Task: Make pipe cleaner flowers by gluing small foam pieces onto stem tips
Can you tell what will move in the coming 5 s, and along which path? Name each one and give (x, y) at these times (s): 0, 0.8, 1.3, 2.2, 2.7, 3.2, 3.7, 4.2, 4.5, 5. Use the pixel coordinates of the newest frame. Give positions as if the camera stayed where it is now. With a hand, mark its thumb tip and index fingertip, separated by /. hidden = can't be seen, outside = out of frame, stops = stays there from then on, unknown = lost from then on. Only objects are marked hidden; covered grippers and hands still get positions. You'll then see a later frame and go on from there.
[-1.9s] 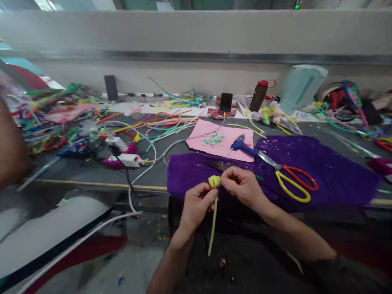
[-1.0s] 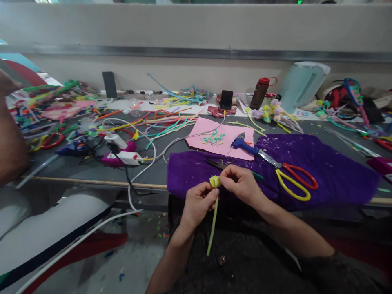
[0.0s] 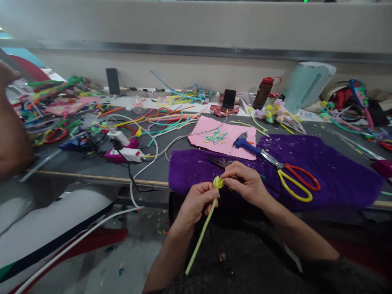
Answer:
yellow pipe cleaner flower with green stem: (218, 184) (222, 188) (222, 189) (220, 187) (220, 187) (217, 184) (211, 181) (214, 183) (214, 183) (207, 178)
left hand: (220, 192)/(215, 197) (222, 195)/(218, 203) (222, 195)/(218, 203) (222, 194)/(218, 201) (222, 193)/(218, 201) (219, 190)/(215, 198) (214, 189)/(212, 193) (213, 192)/(213, 196) (213, 192)/(214, 195) (208, 184)/(208, 190)
right hand: (227, 181)/(221, 179) (230, 182)/(232, 187) (228, 183)/(228, 189) (226, 183)/(227, 188) (225, 184)/(225, 187) (232, 178)/(223, 172) (214, 191)/(220, 190) (215, 192)/(219, 190) (214, 192)/(215, 189) (214, 194)/(213, 187)

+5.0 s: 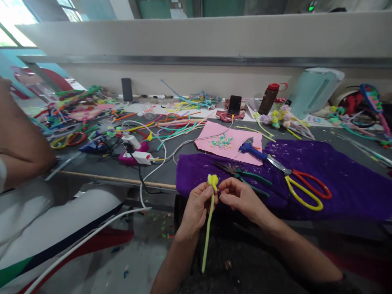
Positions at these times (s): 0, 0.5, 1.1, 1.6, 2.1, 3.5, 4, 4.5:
yellow pipe cleaner flower with green stem: (213, 181) (216, 183) (218, 183) (218, 183) (218, 183) (214, 181) (220, 189) (223, 193)
left hand: (214, 187)/(215, 194) (219, 189)/(217, 196) (220, 192)/(218, 199) (221, 191)/(219, 197) (220, 192)/(218, 198) (213, 186)/(216, 193) (219, 195)/(220, 203) (222, 200)/(223, 204)
right hand: (221, 198)/(220, 191) (230, 183)/(225, 190) (226, 188)/(227, 192) (226, 183)/(227, 188) (224, 183)/(225, 187) (235, 180)/(233, 186) (237, 188)/(236, 196) (244, 191)/(233, 187)

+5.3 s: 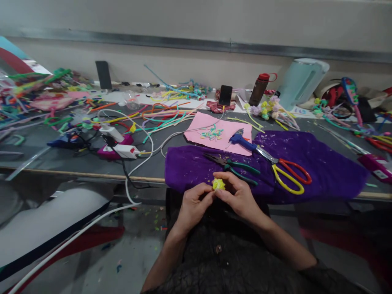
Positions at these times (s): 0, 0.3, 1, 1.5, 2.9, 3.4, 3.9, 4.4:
yellow pipe cleaner flower with green stem: (218, 185) (213, 182) (190, 173) (198, 173) (195, 179) (198, 174) (197, 176) (201, 173)
left hand: (215, 194)/(216, 198) (212, 190)/(212, 194) (191, 182)/(195, 184) (198, 180)/(205, 180) (202, 185)/(202, 183) (207, 186)/(206, 178) (203, 181)/(203, 179) (204, 183)/(205, 181)
right hand: (217, 192)/(215, 177) (219, 192)/(217, 170) (212, 198)/(212, 202) (203, 192)/(203, 197) (204, 195)/(205, 195) (208, 184)/(208, 192) (205, 187)/(207, 197) (209, 185)/(210, 198)

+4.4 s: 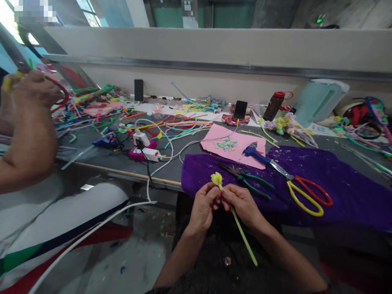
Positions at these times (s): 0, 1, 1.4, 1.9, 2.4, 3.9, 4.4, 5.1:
yellow pipe cleaner flower with green stem: (217, 180) (217, 183) (214, 184) (214, 182) (220, 186) (215, 180) (216, 179) (206, 177)
left hand: (219, 189)/(219, 187) (220, 189)/(221, 190) (221, 191)/(220, 189) (220, 188)/(221, 188) (224, 192)/(225, 193) (219, 185)/(221, 185) (221, 189)/(220, 186) (211, 185)/(213, 185)
right hand: (223, 191)/(224, 204) (223, 194)/(220, 204) (222, 194)/(225, 206) (222, 193)/(222, 204) (227, 189)/(226, 188) (223, 195)/(224, 205) (223, 193)/(223, 204) (250, 184)/(249, 173)

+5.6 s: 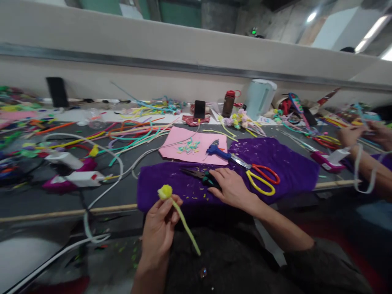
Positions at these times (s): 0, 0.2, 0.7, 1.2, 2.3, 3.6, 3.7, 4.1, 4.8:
yellow pipe cleaner flower with green stem: (165, 194) (171, 193) (179, 196) (194, 198) (199, 201) (178, 203) (176, 204) (179, 202) (178, 207)
green-handled long-nose pliers: (206, 178) (206, 178) (206, 178) (206, 178) (206, 178) (215, 178) (216, 188) (200, 210) (193, 217)
left hand: (176, 199)/(178, 198) (177, 200)/(181, 200) (180, 203)/(185, 201) (193, 207)/(196, 208) (195, 209)/(198, 213) (179, 211)/(182, 212) (178, 211)/(182, 210) (182, 211)/(187, 208) (180, 215)/(184, 213)
right hand: (212, 189)/(212, 173) (214, 188)/(215, 178) (214, 190)/(215, 182) (208, 205)/(198, 186) (207, 212)/(198, 189) (219, 186)/(214, 175) (222, 194)/(214, 182) (206, 220)/(204, 207) (202, 245)/(202, 239)

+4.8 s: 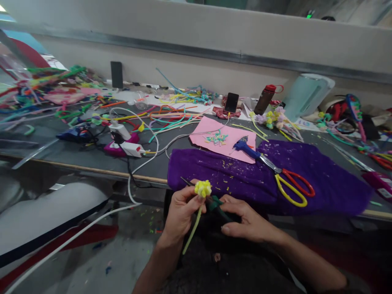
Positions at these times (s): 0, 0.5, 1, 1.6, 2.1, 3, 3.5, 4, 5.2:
green-handled long-nose pliers: (214, 203) (238, 198) (245, 216) (245, 216) (244, 216) (244, 216) (250, 219) (250, 217) (243, 221)
left hand: (205, 197)/(208, 197) (198, 194)/(202, 194) (196, 196)/(198, 194) (198, 196)/(200, 195) (198, 196)/(200, 194) (198, 195)/(200, 194) (197, 197)/(202, 196) (197, 197)/(202, 196) (196, 197)/(197, 195)
right hand: (222, 230)/(221, 225) (243, 226)/(233, 210) (257, 247)/(249, 239) (256, 246)/(250, 236) (256, 246)/(249, 238) (256, 243)/(250, 240) (269, 248)/(262, 250) (274, 243)/(257, 241) (259, 254)/(254, 255)

